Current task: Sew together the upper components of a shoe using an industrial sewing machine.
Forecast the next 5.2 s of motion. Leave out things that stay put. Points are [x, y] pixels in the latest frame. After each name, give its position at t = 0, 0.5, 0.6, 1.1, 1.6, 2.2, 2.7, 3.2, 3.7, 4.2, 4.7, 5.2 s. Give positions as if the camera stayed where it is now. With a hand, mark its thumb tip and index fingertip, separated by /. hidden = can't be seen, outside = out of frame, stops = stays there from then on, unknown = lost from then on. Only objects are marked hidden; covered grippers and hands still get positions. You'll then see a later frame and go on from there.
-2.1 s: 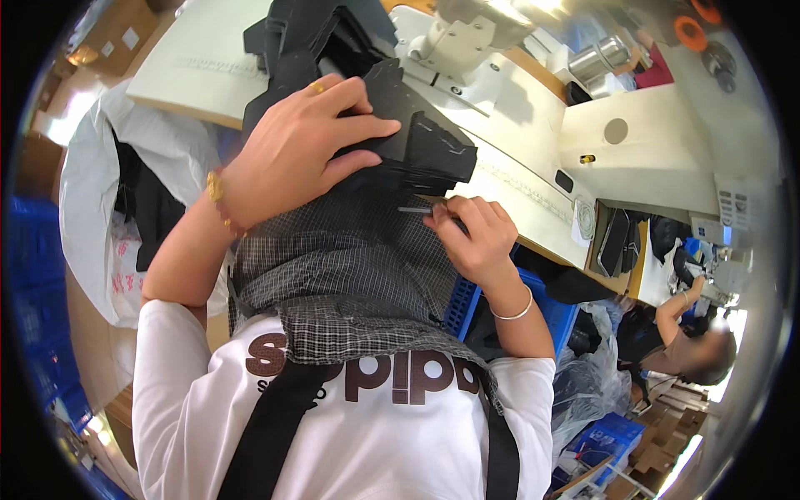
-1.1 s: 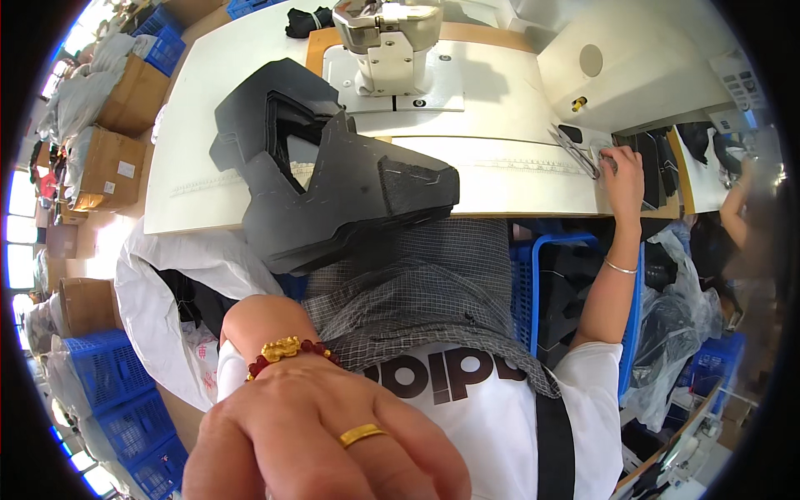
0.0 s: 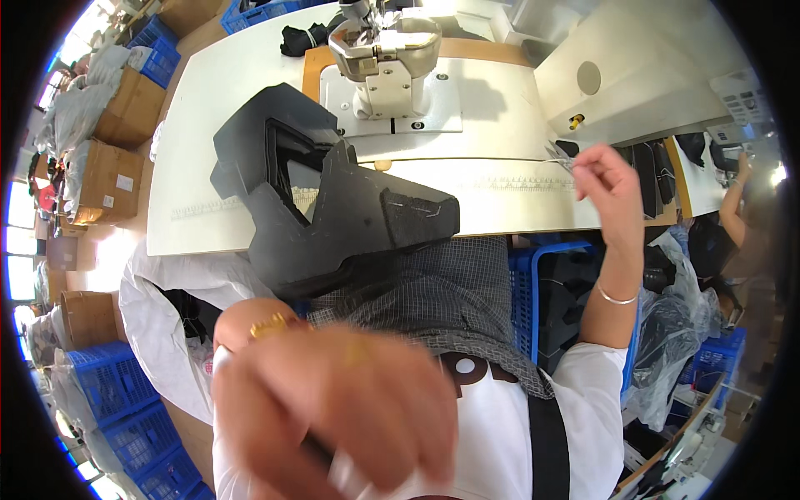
stack of black shoe uppers: [331, 200] [331, 200] [331, 200] [331, 200] [373, 199] [344, 222] [329, 227] [332, 227] [337, 226] [325, 228] [328, 236] [327, 237]
white rubber band: [565, 167] [446, 157] [419, 178] [401, 259] [378, 262] [354, 207] [340, 215] [342, 217] [342, 220] [334, 226] [333, 234] [329, 221]
left hand: outside/[333, 488] [417, 120]/[432, 117] [403, 128]/[404, 140] [333, 261]/[345, 159] [323, 266]/[352, 157] [301, 287]/[347, 182] [294, 298]/[314, 209] [289, 295]/[302, 214] [284, 292]/[294, 220] [288, 302]/[288, 247] [285, 307]/[293, 256] [306, 303]/[298, 266]
right hand: [572, 170]/[574, 169] [483, 165]/[490, 167] [479, 190]/[481, 198] [473, 256]/[495, 241] [418, 262]/[447, 210] [414, 289]/[412, 247] [406, 251]/[387, 248] [403, 251]/[386, 256] [413, 252]/[396, 239] [379, 266]/[350, 252] [358, 251]/[362, 242] [362, 235]/[371, 233]

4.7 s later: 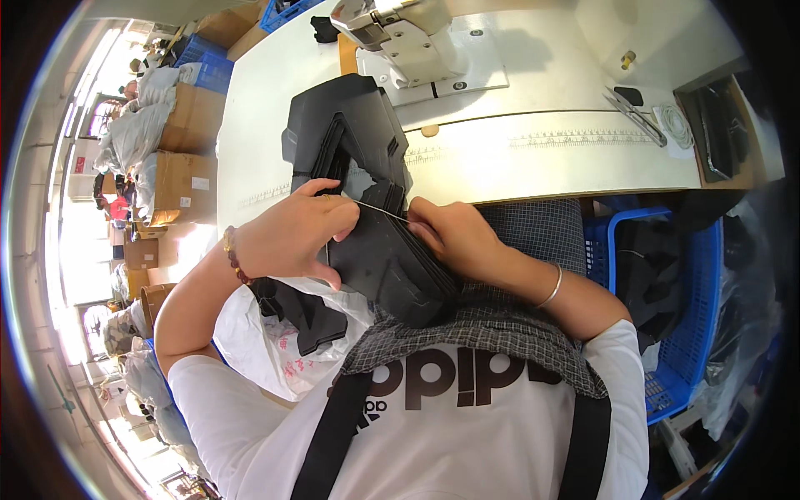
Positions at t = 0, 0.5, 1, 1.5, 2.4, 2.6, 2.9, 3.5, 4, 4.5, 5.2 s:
stack of black shoe uppers: [369, 212] [369, 211] [359, 228] [353, 241] [327, 252] [324, 259] [316, 260] [317, 263] [310, 250] [308, 251] [323, 257]
white rubber band: [380, 210] [374, 198] [389, 236] [358, 259] [313, 245] [318, 247] [319, 258] [325, 258] [312, 260] [295, 242] [322, 264]
left hand: [334, 286]/[337, 235] [354, 282]/[343, 245] [381, 322]/[333, 307] [339, 286]/[380, 265] [283, 288]/[325, 273] [296, 289]/[342, 280] [310, 287]/[355, 282] [319, 289]/[358, 283] [308, 292]/[349, 283] [280, 290]/[315, 277] [301, 296]/[339, 293]
right hand: [410, 225]/[415, 216] [412, 209]/[422, 206] [420, 198]/[426, 207] [395, 241]/[401, 238] [362, 230]/[365, 233] [358, 228]/[354, 228] [332, 210]/[343, 203] [343, 210]/[346, 214] [322, 211]/[334, 202] [329, 245]/[340, 237] [348, 235]/[344, 232]

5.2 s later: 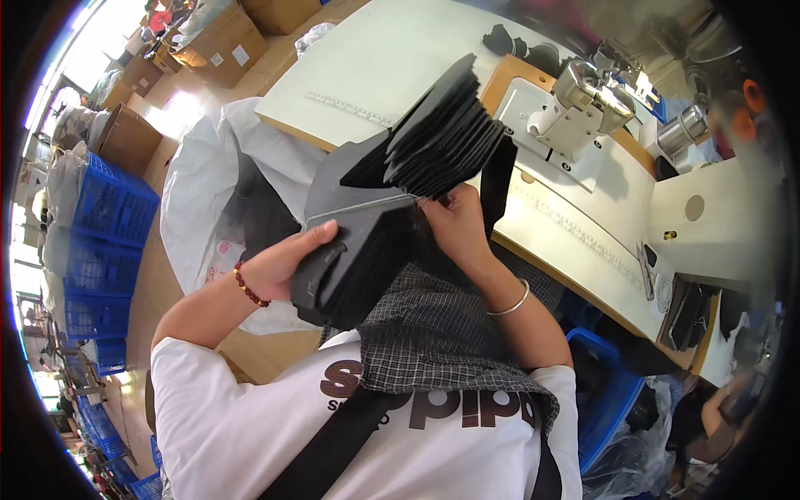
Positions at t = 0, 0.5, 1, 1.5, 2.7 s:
stack of black shoe uppers: [388, 200] [402, 198] [394, 190] [580, 249] [579, 373]
white rubber band: [365, 205] [347, 221] [340, 199] [535, 216] [556, 363]
left hand: [326, 218]/[353, 241] [368, 251]/[381, 240] [321, 199]/[342, 204] [479, 159]/[497, 139] [575, 359]/[562, 337]
right hand: [409, 199]/[406, 194] [434, 216]/[414, 214] [385, 223]/[379, 218] [526, 342]/[517, 309] [578, 383]/[574, 379]

